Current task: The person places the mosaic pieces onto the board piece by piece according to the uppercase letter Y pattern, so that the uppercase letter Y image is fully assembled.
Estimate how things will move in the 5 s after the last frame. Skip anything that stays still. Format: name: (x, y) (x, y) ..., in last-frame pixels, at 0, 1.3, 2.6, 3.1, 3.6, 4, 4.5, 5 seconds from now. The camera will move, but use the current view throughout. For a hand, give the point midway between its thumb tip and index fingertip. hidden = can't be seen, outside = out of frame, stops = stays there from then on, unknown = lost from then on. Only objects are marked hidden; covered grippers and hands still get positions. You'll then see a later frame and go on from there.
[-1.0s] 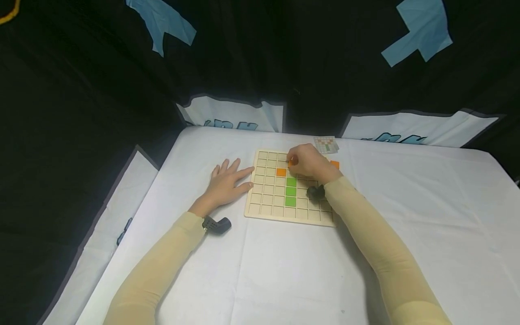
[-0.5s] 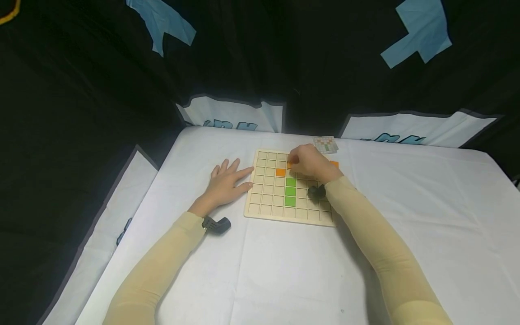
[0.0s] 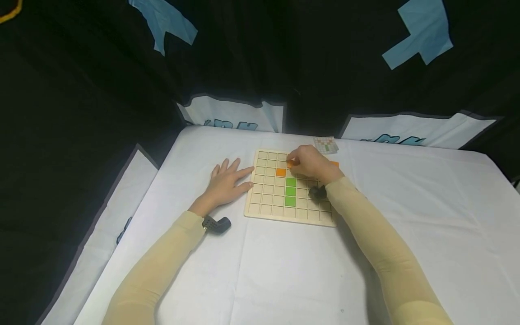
orange square mosaic tile: (290, 164) hidden (271, 164) stops
right hand: (284, 166) (291, 168) (264, 165) (264, 166) (264, 167) (278, 162) (317, 168) (332, 176)

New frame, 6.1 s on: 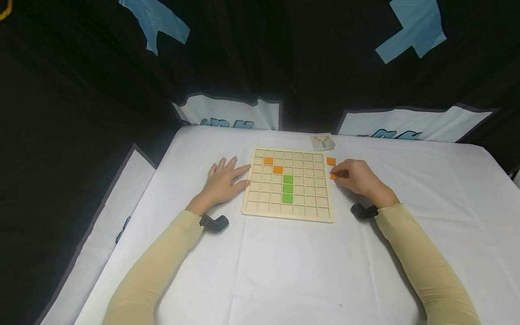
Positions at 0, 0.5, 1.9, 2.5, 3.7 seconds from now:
orange square mosaic tile: (334, 176) (334, 177) (316, 169) (303, 171) (298, 172)
right hand: (327, 176) (326, 176) (309, 170) (296, 170) (292, 171)

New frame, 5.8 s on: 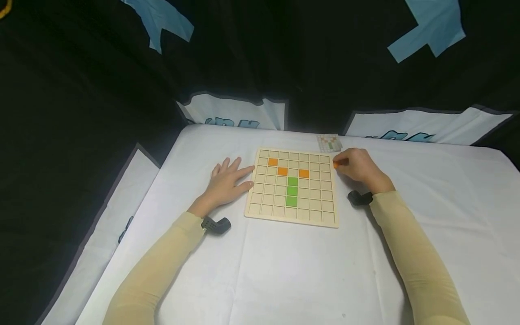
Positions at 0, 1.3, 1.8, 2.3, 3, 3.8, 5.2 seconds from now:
orange square mosaic tile: (336, 164) (333, 165) (324, 165) (315, 163) (313, 165) (313, 167) hidden
right hand: (330, 164) (325, 165) (315, 164) (308, 165) stops

